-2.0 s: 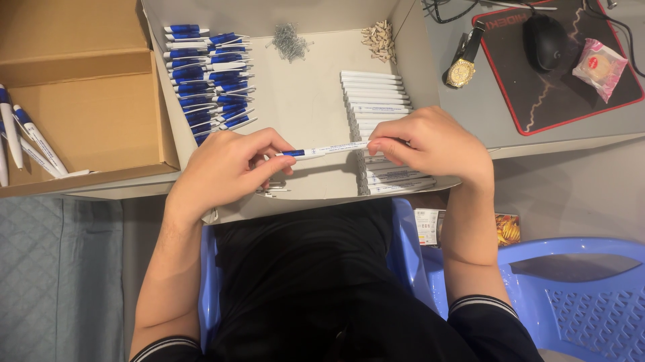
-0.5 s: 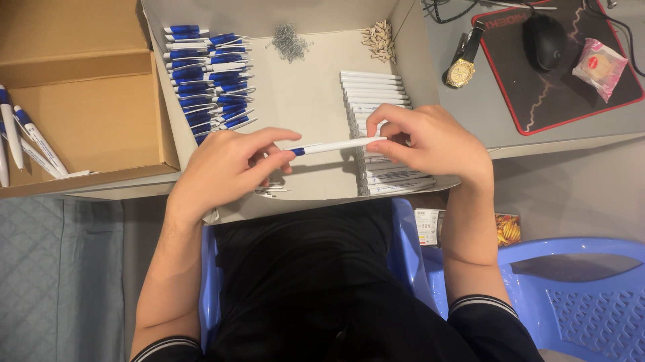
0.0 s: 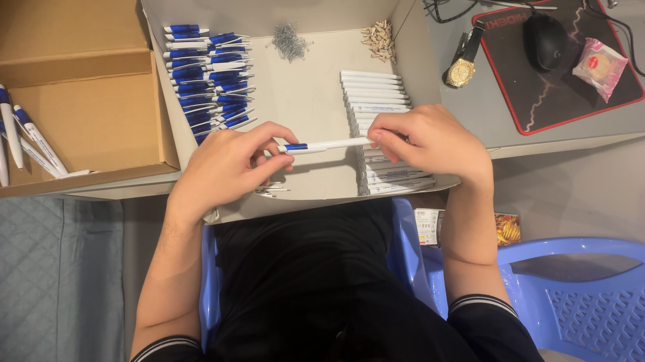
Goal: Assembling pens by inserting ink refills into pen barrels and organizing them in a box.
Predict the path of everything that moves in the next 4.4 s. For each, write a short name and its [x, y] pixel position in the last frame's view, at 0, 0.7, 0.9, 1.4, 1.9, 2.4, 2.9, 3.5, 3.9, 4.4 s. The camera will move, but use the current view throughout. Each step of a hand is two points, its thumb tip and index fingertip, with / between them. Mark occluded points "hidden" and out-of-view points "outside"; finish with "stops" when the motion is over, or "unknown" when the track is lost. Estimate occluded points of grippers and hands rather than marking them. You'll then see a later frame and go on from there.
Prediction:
left hand: [286, 161]/[294, 144] [285, 161]/[293, 151] [284, 160]/[293, 153] [285, 159]/[295, 156] [287, 152]/[292, 168] [295, 166]/[299, 147] [287, 161]/[296, 149] [287, 157]/[297, 156] [286, 155]/[295, 158] [288, 151]/[287, 174]
right hand: [383, 132]/[377, 145] [380, 136]/[375, 142] [378, 138]/[373, 139] [375, 144]/[374, 135] [375, 146]/[373, 132] [377, 135]/[371, 140] [378, 130]/[383, 148] [377, 136]/[375, 143] [376, 140]/[374, 137] [375, 141]/[374, 136]

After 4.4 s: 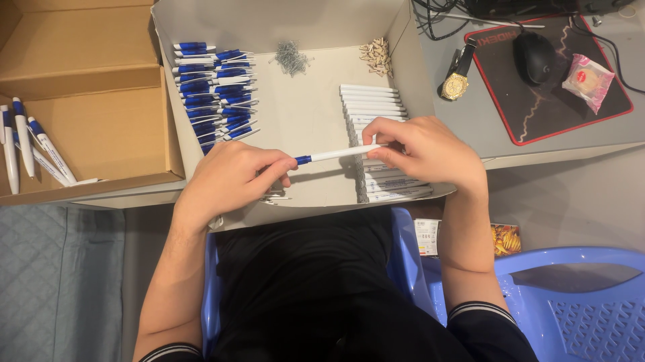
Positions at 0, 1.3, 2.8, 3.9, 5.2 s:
left hand: [289, 160]/[289, 182] [286, 165]/[292, 158] [295, 167]/[300, 154] [288, 162]/[297, 156] [291, 170]/[300, 143]

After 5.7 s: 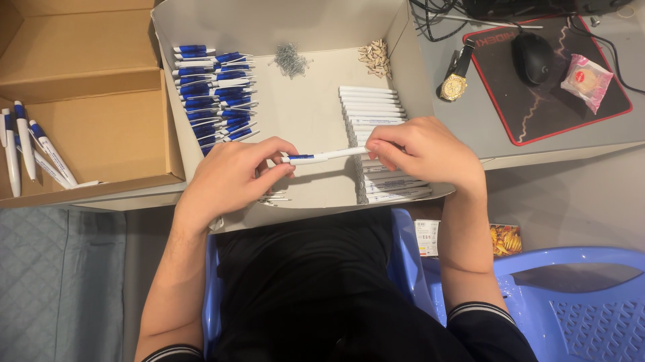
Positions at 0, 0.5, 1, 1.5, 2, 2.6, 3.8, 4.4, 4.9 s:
blue pen cap with white clip: [299, 158] [300, 156] [300, 154] [296, 147] [275, 131] [283, 69] [388, 25] [250, 34] [186, 36]
left hand: [286, 167]/[297, 157] [288, 163]/[292, 167] [287, 157]/[287, 179] [282, 148]/[286, 177] [250, 132]/[276, 127] [262, 71]/[285, 81] [374, 27]/[377, 39] [236, 40]/[238, 40] [168, 39]/[174, 42]
right hand: [376, 141]/[382, 161] [375, 146]/[373, 151] stops

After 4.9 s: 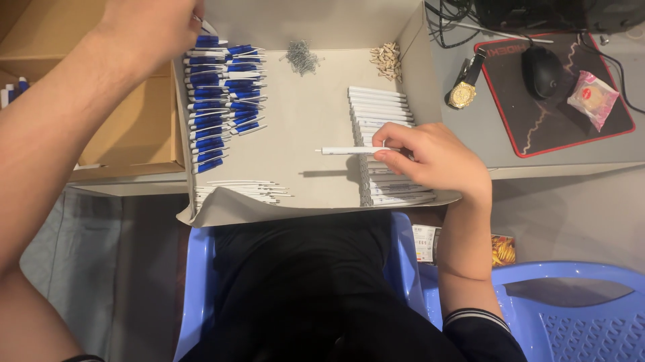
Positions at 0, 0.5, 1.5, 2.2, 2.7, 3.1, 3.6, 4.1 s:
white pen barrel: [357, 150] [358, 150] [358, 149] [360, 149] [373, 156] [371, 149] stops
blue pen cap with white clip: [204, 24] [203, 35] hidden [203, 39] stops
thin white ink refill: hidden hidden hidden hidden hidden [359, 148] [324, 148] [306, 147]
left hand: [184, 26]/[189, 29] [175, 24]/[178, 32] [208, 49]/[208, 52] [316, 154]/[314, 150] [331, 154]/[326, 155] [315, 145]/[312, 148] [278, 146]/[277, 145] [264, 148]/[262, 145]

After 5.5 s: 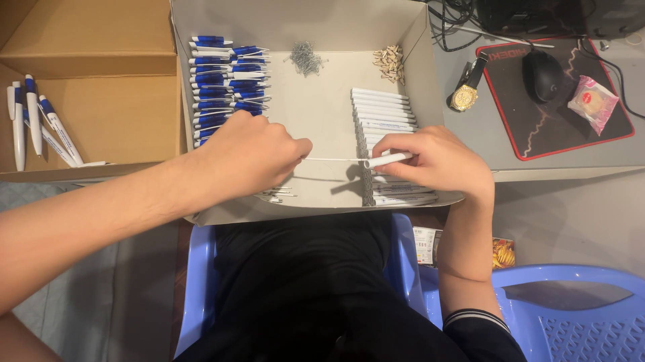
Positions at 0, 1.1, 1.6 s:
thin white ink refill: [331, 159] [252, 182] hidden
left hand: [288, 161]/[290, 156] [228, 169]/[229, 173] [211, 161]/[215, 172]

